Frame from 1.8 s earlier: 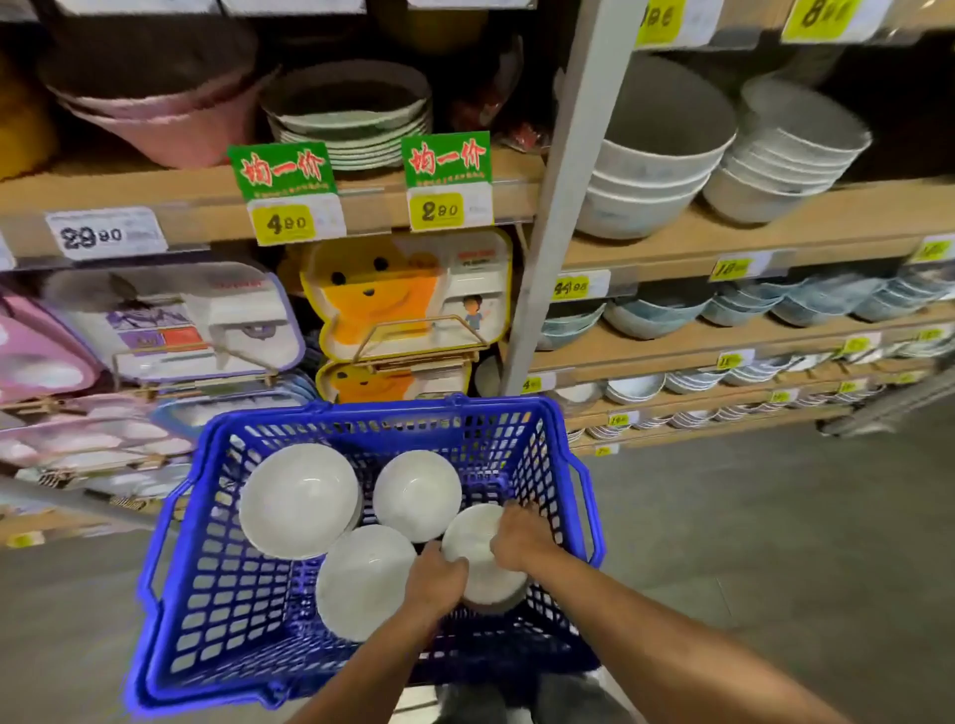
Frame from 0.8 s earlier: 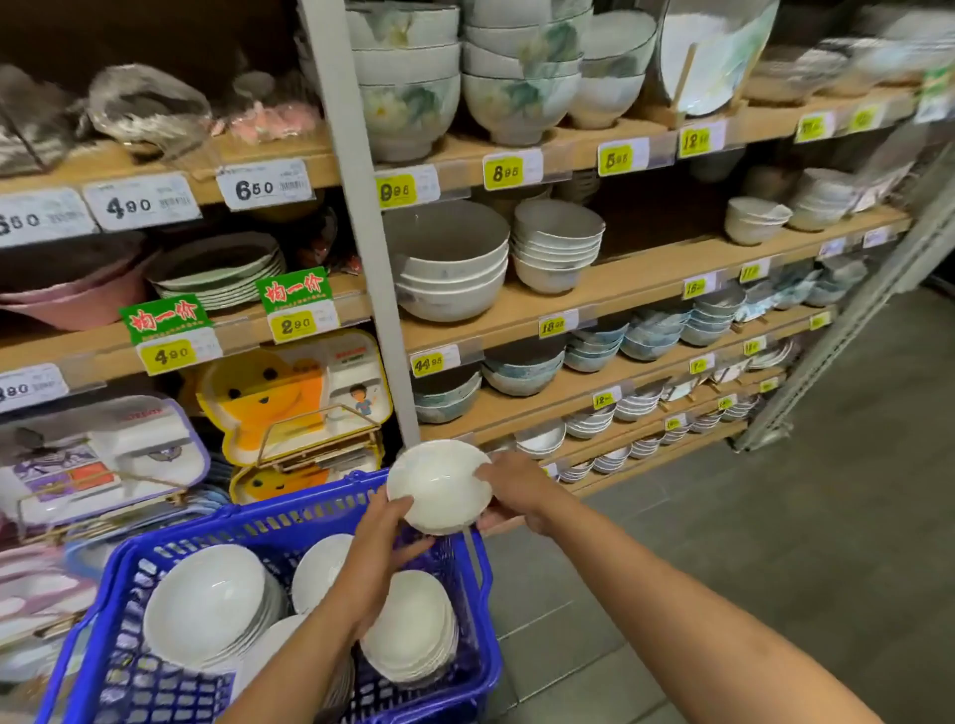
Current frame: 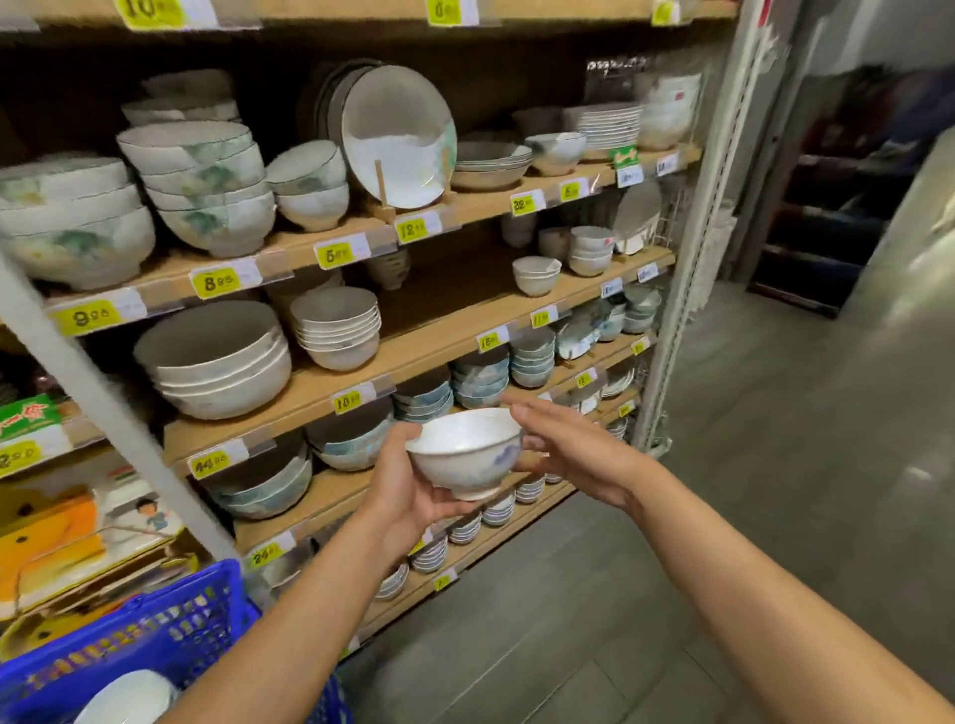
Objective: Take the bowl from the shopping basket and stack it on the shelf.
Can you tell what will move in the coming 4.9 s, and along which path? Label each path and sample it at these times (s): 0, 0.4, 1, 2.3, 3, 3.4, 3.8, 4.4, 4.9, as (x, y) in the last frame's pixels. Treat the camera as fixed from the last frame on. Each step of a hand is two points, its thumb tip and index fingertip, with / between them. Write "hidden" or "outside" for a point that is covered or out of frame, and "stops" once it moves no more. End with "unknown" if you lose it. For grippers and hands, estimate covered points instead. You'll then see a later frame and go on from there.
white bowl with blue pattern: (467, 452) (513, 387) (469, 310) (393, 225) (386, 243) (386, 245) hidden hidden hidden
left hand: (430, 431)/(461, 436) (483, 365)/(510, 379) (438, 289)/(466, 307) (388, 223)/(379, 220) (382, 242)/(371, 239) (381, 248)/(367, 249) (423, 288)/(408, 287) (375, 471)/(347, 465) outside
right hand: (510, 409)/(492, 399) (558, 342)/(524, 361) (495, 282)/(480, 296) (406, 217)/(396, 213) (399, 241)/(392, 243) (401, 234)/(392, 241) (435, 263)/(433, 268) (411, 415)/(400, 413) (253, 621)/(240, 629)

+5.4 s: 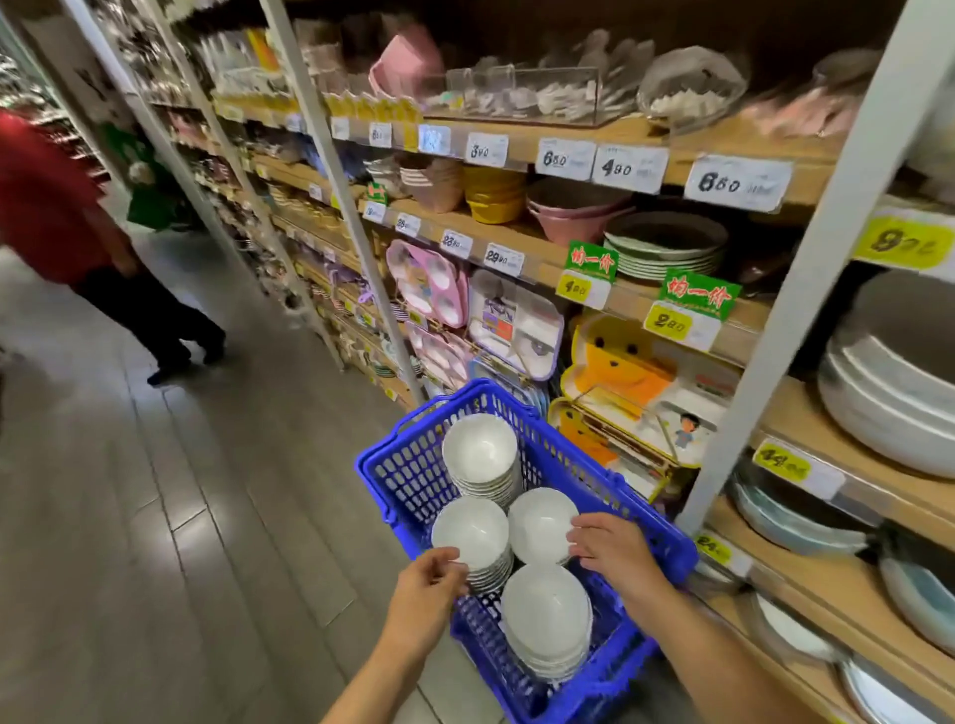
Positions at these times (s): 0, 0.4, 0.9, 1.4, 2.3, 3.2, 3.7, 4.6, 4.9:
white bowl with blue pattern: (545, 609) (545, 608) (542, 615) (569, 562) hidden hidden hidden hidden hidden
left hand: (461, 569)/(464, 560) (514, 566)/(513, 567) (521, 594)/(519, 596) (540, 539)/(553, 522) outside outside outside outside outside
right hand: (571, 540)/(567, 530) (566, 591)/(564, 588) (583, 612)/(591, 605) (614, 571)/(614, 559) unknown

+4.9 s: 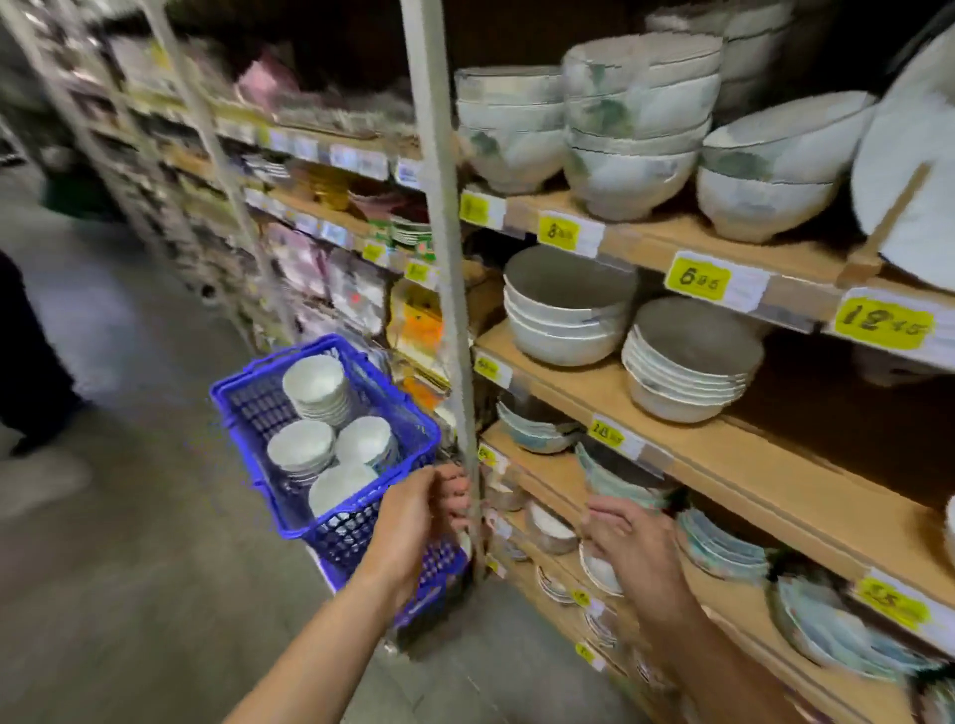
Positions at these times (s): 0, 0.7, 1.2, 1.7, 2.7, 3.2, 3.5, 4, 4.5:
white bowl with blue pattern: (313, 379) (313, 379) (313, 379) (313, 379) (312, 376) (304, 355) (293, 308) (327, 314) (474, 509)
left hand: (439, 475)/(465, 478) (244, 455)/(259, 450) (268, 413)/(270, 419) (289, 425)/(289, 436) (287, 372)/(293, 366) (282, 357)/(297, 351) (272, 313)/(290, 296) (331, 310)/(348, 291) (493, 454)/(528, 466)
right hand: (578, 519)/(581, 509) (340, 436)/(340, 429) (312, 439)/(322, 429) (322, 449)/(337, 446) (339, 383)/(346, 380) (332, 371)/(322, 364) (323, 323)/(325, 321) (364, 336)/(363, 321) (534, 576)/(547, 541)

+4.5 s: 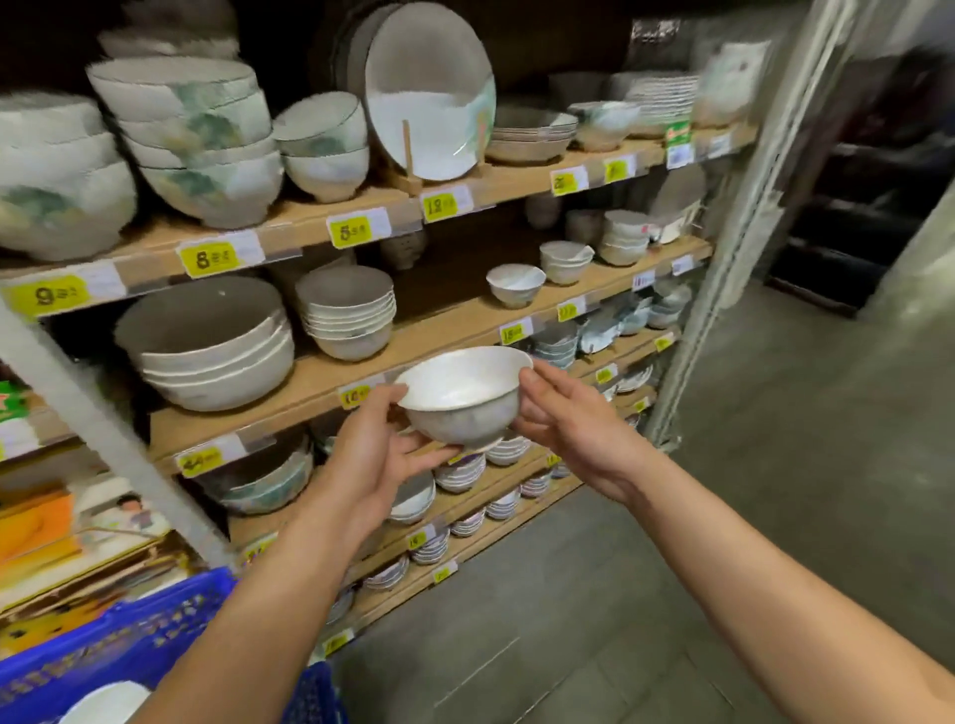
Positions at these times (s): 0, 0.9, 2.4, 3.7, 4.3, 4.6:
white bowl with blue pattern: (463, 396) (535, 265) (520, 267) (512, 267) stops
left hand: (411, 388)/(423, 382) (523, 258)/(518, 252) (520, 293)/(500, 269) (365, 474)/(357, 462) outside outside
right hand: (517, 374)/(499, 363) (573, 248)/(560, 257) (540, 270)/(528, 260) (428, 359)/(425, 367) (176, 639)/(174, 654) (22, 712)/(9, 721)

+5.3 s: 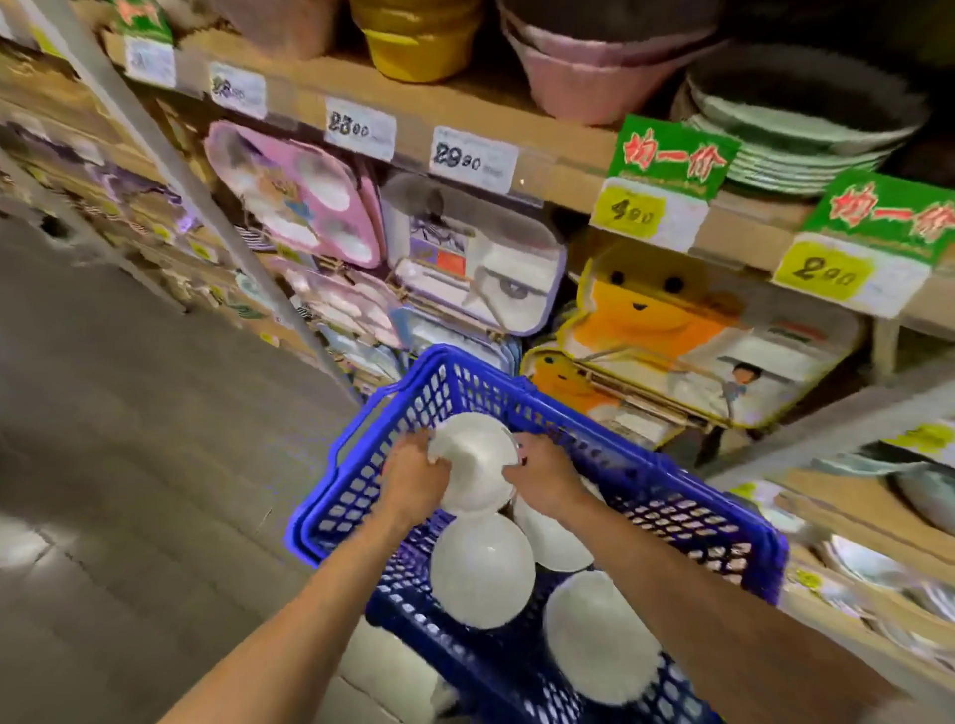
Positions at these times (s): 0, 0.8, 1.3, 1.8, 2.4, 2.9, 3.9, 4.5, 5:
white bowl with blue pattern: (472, 463) (610, 437) outside hidden hidden outside outside outside outside
left hand: (437, 467)/(438, 448) (550, 454)/(585, 379) outside unknown
right hand: (504, 473)/(506, 458) (665, 467)/(651, 407) outside unknown

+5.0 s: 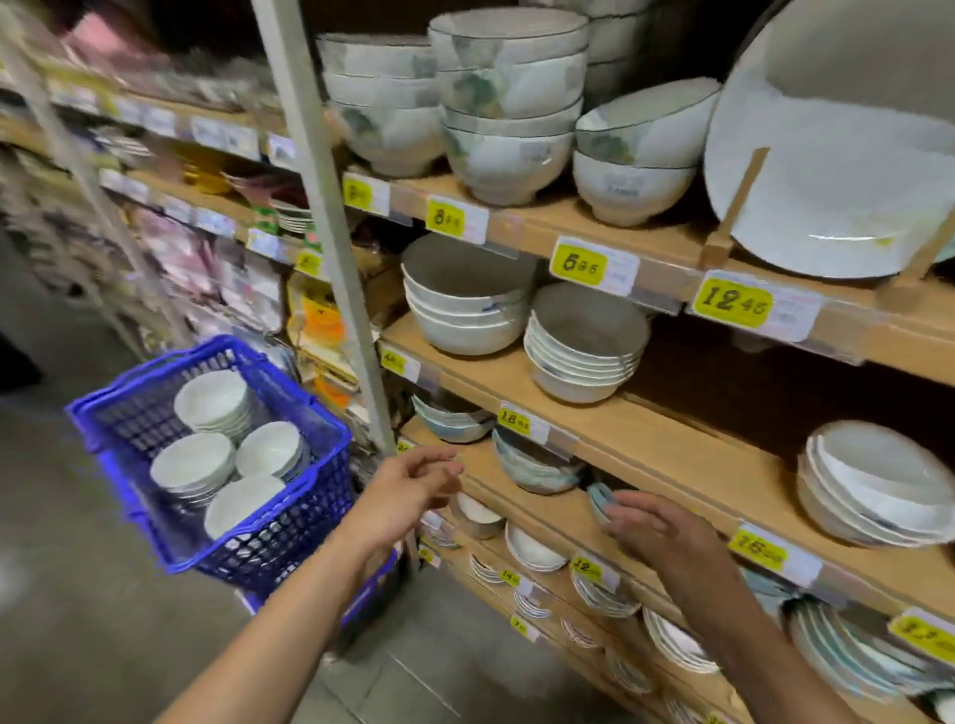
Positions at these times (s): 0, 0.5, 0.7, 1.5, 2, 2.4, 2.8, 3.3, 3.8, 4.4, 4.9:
white bowl with blue pattern: (210, 399) (210, 399) (210, 399) (216, 400) (220, 400) (204, 371) (223, 367) (327, 549) (635, 634) (924, 500) (907, 441)
left hand: (458, 472)/(464, 457) (110, 509)/(128, 496) (78, 483)/(94, 472) (188, 392)/(193, 391) (192, 392)/(198, 387) (185, 349)/(186, 357) (207, 326)/(245, 345) (324, 465)/(357, 486) (613, 520)/(642, 548) (857, 420)/(879, 433) (844, 404)/(866, 433)
right hand: (611, 527)/(606, 505) (280, 447)/(281, 441) (238, 423)/(235, 418) (239, 397)/(255, 400) (247, 396)/(256, 397) (235, 360)/(236, 366) (255, 348)/(251, 354) (378, 562)/(364, 535) (737, 680)/(687, 657) outside outside/(941, 434)

